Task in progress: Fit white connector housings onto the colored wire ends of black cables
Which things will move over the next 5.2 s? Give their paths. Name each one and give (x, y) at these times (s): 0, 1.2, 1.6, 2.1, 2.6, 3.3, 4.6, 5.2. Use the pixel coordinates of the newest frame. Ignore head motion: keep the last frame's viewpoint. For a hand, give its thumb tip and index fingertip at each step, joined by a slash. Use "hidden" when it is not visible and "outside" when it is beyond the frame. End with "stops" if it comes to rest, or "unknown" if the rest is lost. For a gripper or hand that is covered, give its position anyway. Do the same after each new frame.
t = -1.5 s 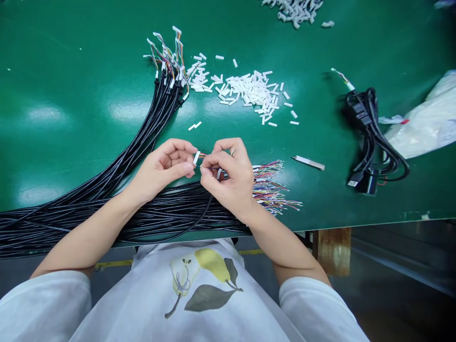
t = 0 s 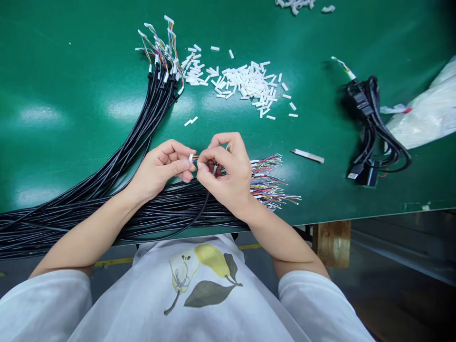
black cable with colored wire ends: (204, 204) (200, 193) (200, 196) (199, 199) (204, 202) stops
white connector housing: (191, 158) (178, 145) (179, 147) (178, 158) (182, 159) (189, 161) stops
left hand: (196, 163)/(191, 157) (184, 148)/(179, 144) (186, 149)/(181, 146) (189, 163)/(186, 159) (194, 168)/(186, 167) (191, 166)/(192, 152) (194, 170)/(189, 158) (196, 170)/(190, 158)
right hand: (202, 162)/(201, 164) (209, 146)/(225, 129) (201, 152)/(204, 155) (191, 164)/(195, 167) (192, 164)/(195, 165) (201, 166)/(200, 168) (203, 166)/(201, 172) (200, 165)/(199, 168)

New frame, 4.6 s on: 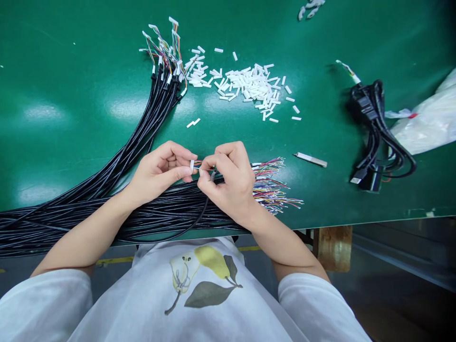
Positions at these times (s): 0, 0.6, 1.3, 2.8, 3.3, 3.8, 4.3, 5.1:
black cable with colored wire ends: (204, 206) (205, 206) (203, 203) (180, 204) (181, 202) (187, 208) (195, 206) (195, 198)
white connector housing: (192, 165) (193, 165) (190, 151) (169, 138) (178, 136) (183, 159) (221, 150) (214, 143)
left hand: (196, 173)/(192, 160) (198, 173)/(193, 161) (193, 168)/(190, 165) (197, 164)/(187, 159) (197, 167)/(190, 161) (200, 170)/(193, 167) (197, 184)/(187, 181) (192, 162)/(183, 158)
right hand: (205, 168)/(203, 175) (203, 168)/(202, 170) (196, 168)/(194, 170) (205, 163)/(204, 165) (206, 167)/(201, 172) (199, 169)/(199, 162) (203, 160)/(205, 161) (193, 166)/(210, 161)

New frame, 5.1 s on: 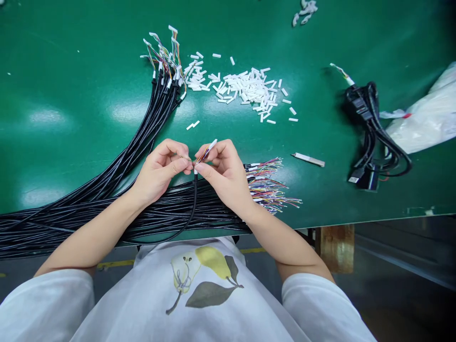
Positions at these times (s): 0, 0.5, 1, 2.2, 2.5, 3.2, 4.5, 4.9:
black cable with colored wire ends: (195, 198) (204, 205) (199, 216) (206, 205) (207, 206) (207, 206) (74, 77) (134, 113)
white connector housing: (212, 144) (222, 138) (197, 159) (197, 156) (197, 158) (197, 159) hidden (109, 20)
left hand: (192, 163)/(183, 159) (192, 169)/(180, 165) (200, 162)/(202, 152) (198, 160)/(199, 151) (201, 159)/(200, 156) (201, 163)/(198, 157) (89, 134)/(92, 126) (142, 176)/(122, 133)
right hand: (193, 167)/(209, 162) (194, 166)/(192, 166) (187, 182)/(183, 189) (208, 163)/(206, 167) (204, 164)/(203, 165) (206, 164)/(200, 167) (252, 123)/(253, 116) (243, 129)/(242, 124)

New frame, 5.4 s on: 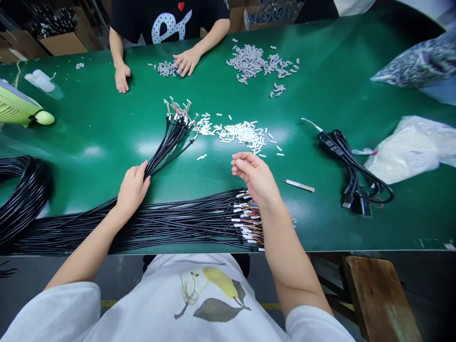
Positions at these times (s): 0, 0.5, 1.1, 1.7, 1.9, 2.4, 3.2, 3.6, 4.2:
black cable with colored wire ends: hidden hidden (225, 196) (226, 238) (205, 197) (209, 184) (207, 205) (210, 200) (210, 202)
left hand: (148, 177)/(147, 162) (161, 184)/(158, 168) (168, 207)/(173, 205) (156, 216)/(163, 208) (159, 202)/(162, 202) (190, 196)/(195, 201) (213, 171)/(205, 174) stops
right hand: (234, 161)/(234, 159) (238, 190)/(233, 189) (206, 235)/(196, 224) (200, 248)/(187, 244) (212, 232)/(200, 238) (239, 149)/(220, 157) (202, 179)/(200, 189) (202, 183)/(205, 185) (201, 182)/(207, 186)

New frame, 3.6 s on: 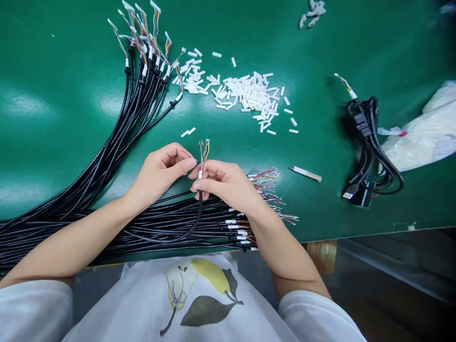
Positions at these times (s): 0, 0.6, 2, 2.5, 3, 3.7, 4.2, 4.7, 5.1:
black cable with colored wire ends: (199, 209) (199, 213) (208, 196) (210, 201) (210, 203) (213, 212) (212, 213) (209, 199) (208, 198)
white connector housing: (185, 134) (185, 134) (185, 134) (182, 143) (183, 158) (192, 172) (194, 175) (184, 164) (181, 164)
left hand: (199, 162)/(191, 167) (202, 162)/(192, 165) (183, 137)/(187, 122) (182, 145)/(182, 147) (191, 165)/(187, 155) (195, 178)/(195, 169) (199, 182)/(197, 173) (190, 167)/(186, 162) (186, 165)/(182, 164)
right hand: (188, 185)/(193, 181) (187, 185)/(195, 184) (203, 159)/(201, 160) (202, 163)/(199, 166) (202, 164)/(197, 166) (207, 170)/(205, 175) (207, 171)/(204, 174) (214, 155)/(206, 156) (217, 150)/(211, 155)

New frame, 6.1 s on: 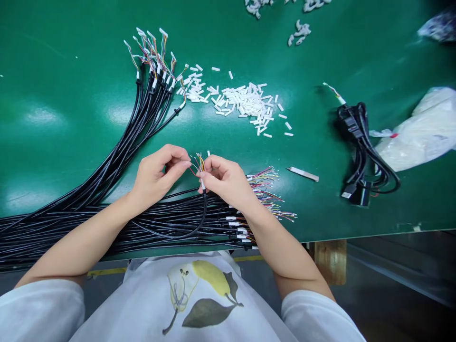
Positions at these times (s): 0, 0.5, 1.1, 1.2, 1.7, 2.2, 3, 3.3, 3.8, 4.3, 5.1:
black cable with colored wire ends: (204, 209) (212, 206) (212, 208) (212, 208) (211, 209) (213, 201) (210, 197) (210, 197) (212, 202) stops
white connector housing: hidden hidden (196, 174) (196, 174) (197, 177) (193, 170) (184, 162) (183, 162) hidden hidden hidden
left hand: (191, 162)/(185, 163) (199, 167)/(192, 172) (201, 175)/(196, 170) (201, 175)/(196, 170) (203, 177)/(197, 173) (198, 171)/(197, 165) (188, 163)/(188, 162) (188, 164)/(189, 162) (191, 162)/(191, 167) (198, 163)/(190, 168) (196, 163)/(188, 170)
right hand: (197, 175)/(208, 177) (203, 170)/(203, 173) (210, 171)/(208, 173) (210, 171)/(207, 173) (206, 172)/(204, 175) (202, 169)/(204, 169) (219, 148)/(209, 152) (218, 147)/(209, 151) (209, 156)/(202, 162) (207, 159)/(199, 169) (210, 157)/(208, 164)

